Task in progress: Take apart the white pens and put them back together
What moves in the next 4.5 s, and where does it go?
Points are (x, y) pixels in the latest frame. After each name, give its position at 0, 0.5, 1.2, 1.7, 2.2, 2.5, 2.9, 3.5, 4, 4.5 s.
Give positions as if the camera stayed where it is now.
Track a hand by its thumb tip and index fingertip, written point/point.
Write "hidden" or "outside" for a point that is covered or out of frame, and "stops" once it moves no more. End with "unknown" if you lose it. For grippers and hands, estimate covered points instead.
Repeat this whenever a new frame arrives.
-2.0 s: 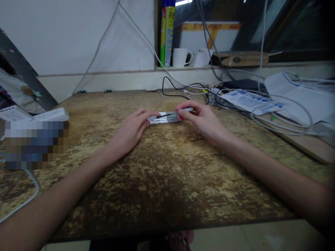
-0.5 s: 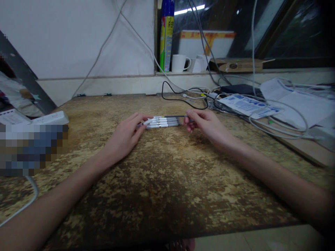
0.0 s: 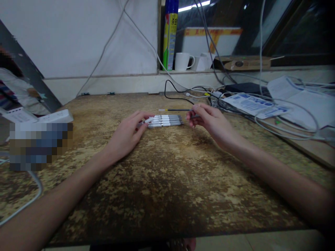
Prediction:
white pen with grey grip: (150, 120) (150, 120) (149, 119) (149, 120) (149, 118) (150, 119) (152, 118) (161, 127) (157, 123) (159, 126)
left hand: (149, 123)/(156, 118) (148, 123)/(154, 118) (149, 123)/(154, 118) (149, 123)/(154, 118) (150, 122)/(153, 119) (150, 122)/(153, 119) (152, 122)/(156, 118) (160, 130)/(164, 126) (155, 125)/(160, 123) (160, 129)/(164, 125)
right hand: (190, 105)/(192, 117) (185, 111)/(188, 115) (188, 106)/(189, 120) (190, 106)/(195, 122) (187, 108)/(186, 119) (187, 109)/(186, 116) (188, 107)/(188, 116) (177, 120)/(180, 130) (190, 113)/(188, 115) (187, 116)/(185, 116)

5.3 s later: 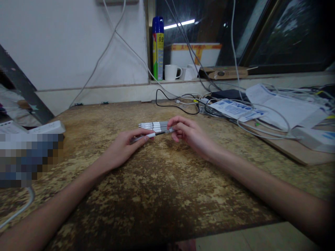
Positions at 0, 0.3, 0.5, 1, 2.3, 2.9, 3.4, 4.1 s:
left hand: (151, 138)/(157, 135) (154, 141)/(160, 135) (153, 140)/(160, 136) (153, 140)/(160, 136) (154, 140)/(155, 136) (154, 139)/(156, 137) (154, 140)/(157, 137) (152, 136)/(148, 134)
right hand: (172, 127)/(169, 127) (166, 134)/(164, 131) (163, 133)/(162, 130) (162, 135)/(164, 132) (166, 130)/(161, 132) (165, 134)/(161, 130) (167, 131)/(161, 131) (166, 131)/(162, 131)

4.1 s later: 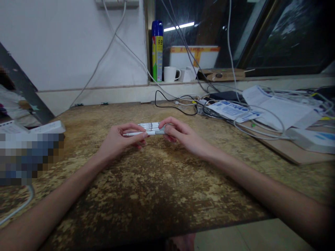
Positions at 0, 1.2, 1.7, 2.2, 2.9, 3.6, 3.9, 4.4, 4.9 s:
white pen with grey grip: (151, 132) (157, 131) (167, 124) (169, 125) (170, 122) (168, 122) (167, 120) (167, 139) (159, 152)
left hand: (150, 136)/(146, 134) (154, 137)/(155, 140) (144, 127)/(150, 132) (144, 128)/(151, 133) (141, 127)/(148, 132) (142, 127)/(148, 132) (142, 127)/(148, 132) (148, 131)/(154, 132) (154, 156)/(152, 156)
right hand: (164, 131)/(159, 131) (168, 118)/(163, 123) (184, 106)/(180, 113) (187, 107)/(179, 111) (191, 100)/(173, 108) (188, 102)/(172, 106) (187, 99)/(173, 107) (158, 137)/(159, 136) (156, 159)/(158, 155)

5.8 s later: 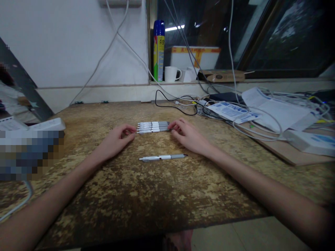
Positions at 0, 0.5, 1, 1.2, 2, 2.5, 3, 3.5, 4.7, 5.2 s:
white pen with grey grip: (154, 130) (154, 136) (152, 140) (153, 138) (152, 137) (152, 139) (152, 140) (153, 139) stops
left hand: (138, 135)/(138, 133) (140, 139)/(141, 137) (148, 141)/(150, 141) (150, 140)/(153, 141) (149, 138)/(150, 140) (150, 140)/(151, 144) (151, 141)/(150, 147) (151, 140)/(145, 152) (152, 138)/(145, 152) (150, 138)/(151, 147)
right hand: (173, 132)/(169, 131) (170, 136)/(169, 135) (161, 139)/(160, 141) (161, 136)/(162, 146) (158, 138)/(158, 137) (157, 142)/(157, 142) (157, 140)/(157, 144) (158, 142)/(161, 139) (158, 139)/(159, 137) (161, 136)/(161, 133)

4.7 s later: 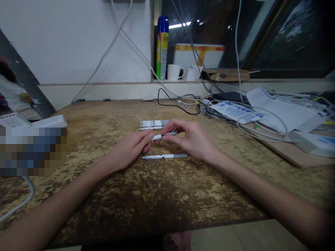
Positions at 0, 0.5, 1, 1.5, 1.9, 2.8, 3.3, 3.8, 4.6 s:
white pen with grey grip: (157, 137) (155, 136) (149, 129) (150, 131) (149, 128) (147, 127) (147, 127) (146, 127) (150, 130)
left hand: (155, 136)/(148, 150) (153, 136)/(154, 146) (150, 131)/(158, 127) (152, 133)/(161, 129) (150, 131)/(156, 122) (148, 130)/(152, 125) (148, 129)/(151, 125) (148, 129)/(151, 126) (151, 132)/(156, 129)
right hand: (162, 137)/(162, 136) (165, 135)/(164, 132) (173, 120)/(172, 119) (168, 124)/(169, 132) (175, 117)/(175, 128) (178, 112)/(179, 122) (174, 117)/(175, 119) (176, 117)/(177, 117) (171, 124)/(171, 124)

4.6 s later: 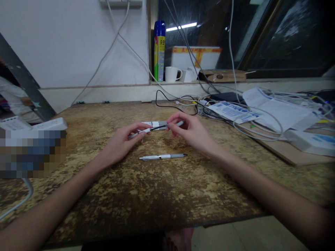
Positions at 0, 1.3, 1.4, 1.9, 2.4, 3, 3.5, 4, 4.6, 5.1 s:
white pen with grey grip: (147, 131) (148, 132) (147, 131) (149, 132) (149, 132) (153, 136) stops
left hand: (148, 133)/(152, 130) (150, 134)/(153, 132) (149, 134)/(152, 131) (151, 134)/(153, 131) (151, 134)/(154, 131) (154, 138)/(158, 137) stops
right hand: (167, 125)/(168, 125) (171, 124)/(169, 123) (173, 123)/(171, 119) (173, 121)/(172, 118) (168, 125)/(167, 121) (159, 135)/(160, 128) (162, 134)/(158, 131) (163, 133)/(159, 130) (162, 133)/(158, 132) (161, 130)/(170, 143)

